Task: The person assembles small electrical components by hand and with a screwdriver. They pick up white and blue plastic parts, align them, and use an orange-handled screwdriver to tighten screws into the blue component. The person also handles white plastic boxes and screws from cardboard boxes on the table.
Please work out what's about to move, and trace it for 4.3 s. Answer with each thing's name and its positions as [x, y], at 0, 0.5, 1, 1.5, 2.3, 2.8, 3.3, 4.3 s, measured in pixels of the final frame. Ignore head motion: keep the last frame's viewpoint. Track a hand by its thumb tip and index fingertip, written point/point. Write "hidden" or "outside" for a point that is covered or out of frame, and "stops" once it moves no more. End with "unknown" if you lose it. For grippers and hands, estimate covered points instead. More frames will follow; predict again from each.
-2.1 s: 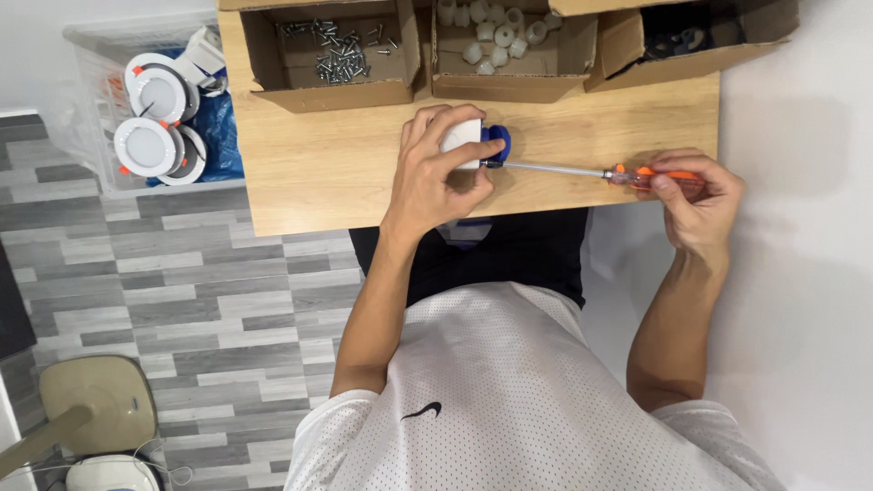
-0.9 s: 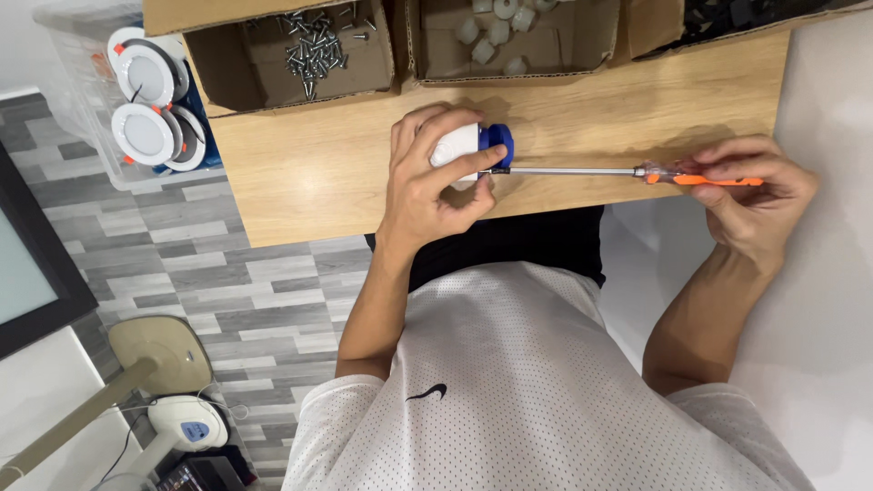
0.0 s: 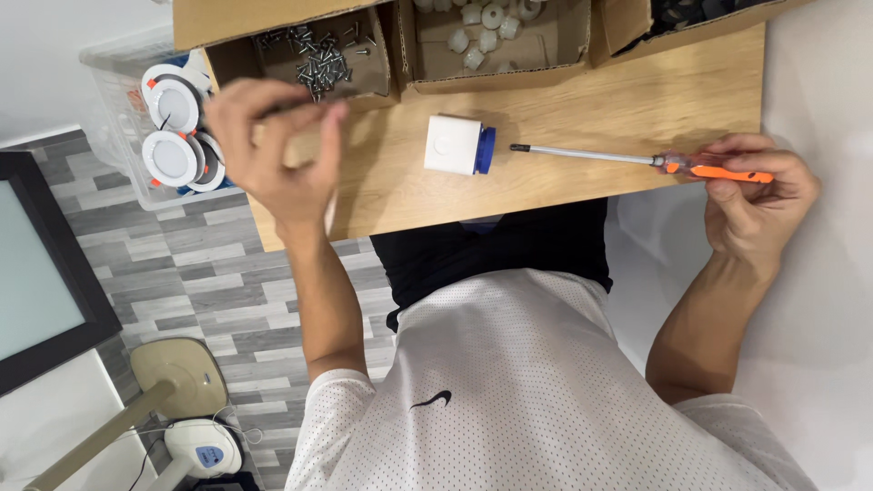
orange-handled screwdriver: [660, 161] [668, 169] [644, 184] [639, 188] [631, 191] stops
white plastic mounting box: [452, 145] [459, 161] [460, 168] stops
left hand: [337, 96]/[320, 114] [492, 185]/[473, 134] [490, 187]/[484, 170] [491, 185]/[493, 168] stops
right hand: [714, 183]/[733, 167] [748, 175]/[752, 162] [720, 186]/[722, 173] [711, 186]/[712, 174] [665, 209]/[690, 190] [679, 194]/[680, 176] [690, 170]/[673, 174] [673, 207]/[696, 180]

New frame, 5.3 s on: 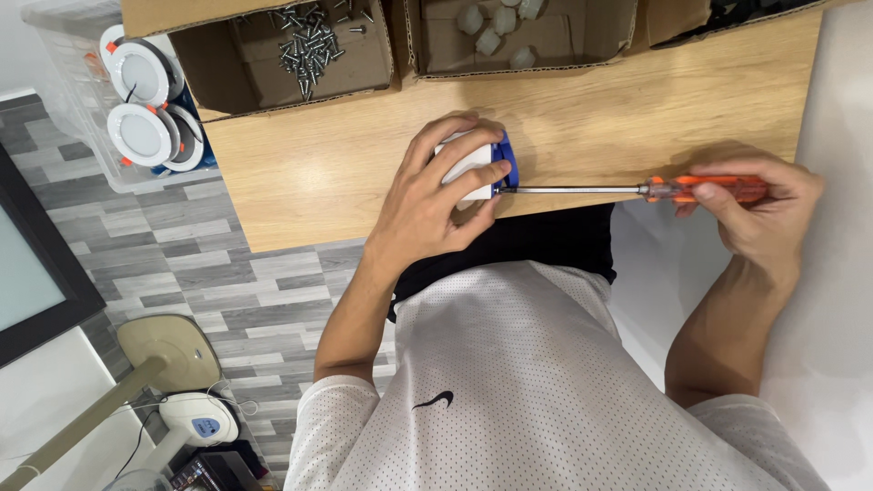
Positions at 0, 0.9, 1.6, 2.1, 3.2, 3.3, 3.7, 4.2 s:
orange-handled screwdriver: [645, 190] [644, 181] [650, 186] [666, 197] [654, 125] [645, 125] [624, 115] [621, 119]
blue socket with flip lid: [505, 161] [505, 161] [501, 159] [498, 159] [503, 163] [501, 157] [498, 169] [487, 168]
white plastic mounting box: [468, 165] [466, 164] [464, 161] [464, 164] [484, 169] [485, 159] [474, 172] [507, 160]
left hand: [497, 189]/[506, 170] [497, 192]/[504, 172] [495, 184]/[501, 171] [506, 187]/[499, 170] [536, 223]/[530, 164] [515, 208]/[527, 144] [522, 212]/[515, 153] [504, 207]/[513, 156]
right hand: [694, 185]/[699, 170] [685, 194]/[709, 172] [693, 207]/[731, 199] [734, 207]/[737, 186] [689, 142]/[709, 125] [675, 139]/[697, 122] [646, 127]/[656, 121] [605, 150]/[617, 136]

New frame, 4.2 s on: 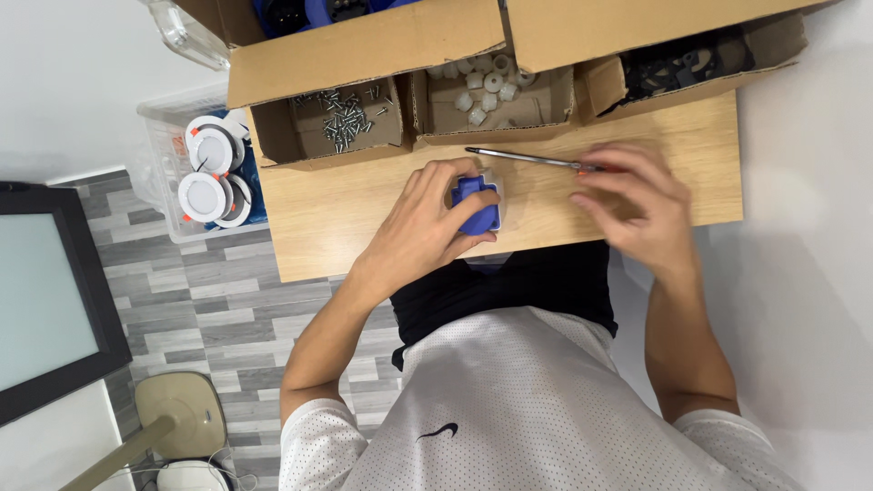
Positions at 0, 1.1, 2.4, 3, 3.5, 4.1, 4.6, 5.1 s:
orange-handled screwdriver: [570, 165] [592, 167] [637, 180] [759, 162] [838, 44] [521, 8] [454, 17] [420, 7]
blue socket with flip lid: [476, 206] [492, 218] [38, 199] [158, 24] [170, 37] [230, 25] [244, 19] [249, 11]
white plastic mounting box: [491, 199] [470, 215] stops
left hand: [492, 237]/[495, 196] [506, 252]/[504, 216] [58, 258]/outside [25, 69]/outside [71, 49]/outside outside outside outside
right hand: [569, 193]/[575, 182] [520, 202]/[510, 191] [531, 181]/[531, 166] [754, 125]/[730, 94] outside/[852, 56] outside/[541, 4] outside/[478, 10] outside/[440, 4]

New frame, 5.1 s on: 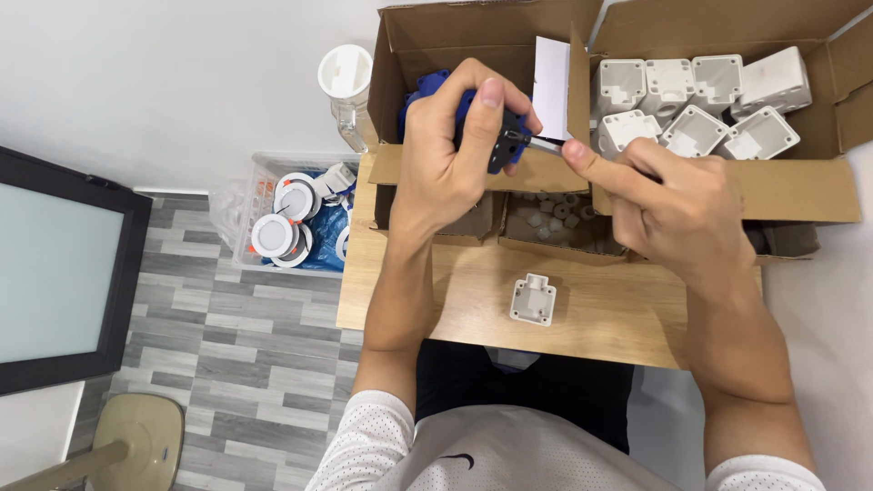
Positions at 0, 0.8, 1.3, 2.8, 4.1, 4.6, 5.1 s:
orange-handled screwdriver: [555, 146] [557, 152] [553, 139] [553, 153] [543, 150] [703, 371] [718, 432]
blue socket with flip lid: [499, 134] [496, 125] [495, 122] [492, 124] [504, 124] [401, 78] [401, 77]
left hand: [498, 86]/[520, 120] [483, 79]/[516, 99] [481, 70]/[513, 100] [478, 86]/[519, 102] [477, 75]/[512, 85] [368, 96]/[388, 8] [452, 138]/outside
right hand: [645, 160]/[571, 148] [659, 156]/[574, 153] [634, 134]/[562, 138] [630, 149]/[569, 150] [595, 165]/[561, 148] [730, 350]/[698, 297] [698, 423]/[683, 357]

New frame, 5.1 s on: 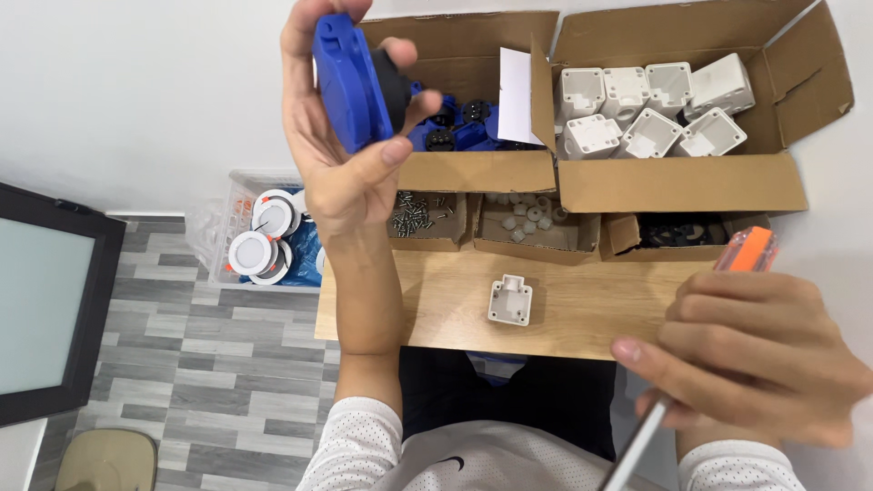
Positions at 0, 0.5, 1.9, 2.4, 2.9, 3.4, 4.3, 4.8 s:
orange-handled screwdriver: [662, 405] [651, 203] [701, 111] [596, 175] [606, 172] [678, 87] [615, 142] [620, 133]
blue socket with flip lid: [357, 85] [394, 79] [551, 156] [544, 145] [545, 143] [548, 144] [538, 129] [548, 125]
left hand: [408, 141]/[325, 11] [437, 142]/[382, 10] [525, 103]/[602, 120] [524, 84]/[589, 97] [523, 94]/[586, 92] [505, 92]/[598, 95] [505, 81]/[578, 63] [538, 126]/[567, 51]
right hand: [644, 398]/[629, 337] [628, 191]/[628, 152] [649, 126]/[609, 140] [540, 169]/[565, 114] [534, 181]/[562, 116] [649, 93]/[610, 143] [563, 159]/[567, 100] [540, 171]/[564, 108]

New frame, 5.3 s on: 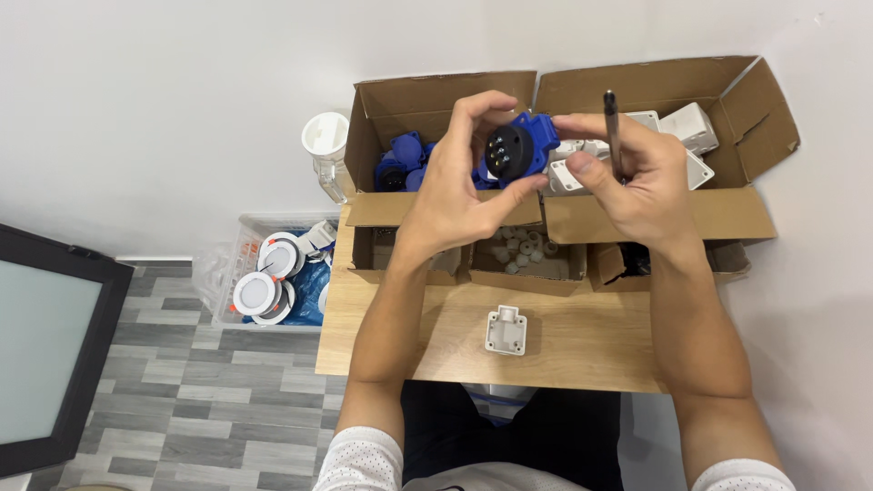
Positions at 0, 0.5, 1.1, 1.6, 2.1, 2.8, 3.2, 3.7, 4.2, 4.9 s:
orange-handled screwdriver: [615, 147] [618, 144] [628, 134] [642, 162] [630, 145] [529, 266] [523, 317] [507, 313] [594, 261] [667, 277]
blue socket with flip lid: [518, 147] [526, 145] [538, 132] [534, 131] [532, 135] [427, 111] [418, 119] [413, 156] stops
white plastic mounting box: [506, 331] [506, 331] [506, 331] [506, 331] [506, 331] [506, 331] [496, 338] [496, 327] [545, 230] [567, 226]
left hand: [544, 179]/[512, 105] [552, 179]/[522, 113] [541, 167]/[530, 109] [532, 159]/[522, 92] [542, 171]/[528, 100] [447, 131]/[434, 81] [433, 139]/[417, 102] [429, 111]/[415, 87] [540, 209]/[544, 151] [535, 262]/[567, 155]
right hand: [570, 155]/[562, 123] [561, 151]/[566, 123] [566, 146]/[567, 111] [564, 148]/[570, 133] [563, 147]/[565, 109] [507, 292]/[499, 260] [511, 368]/[488, 316] [501, 343]/[497, 312] [557, 269]/[568, 208] [586, 281]/[620, 189]

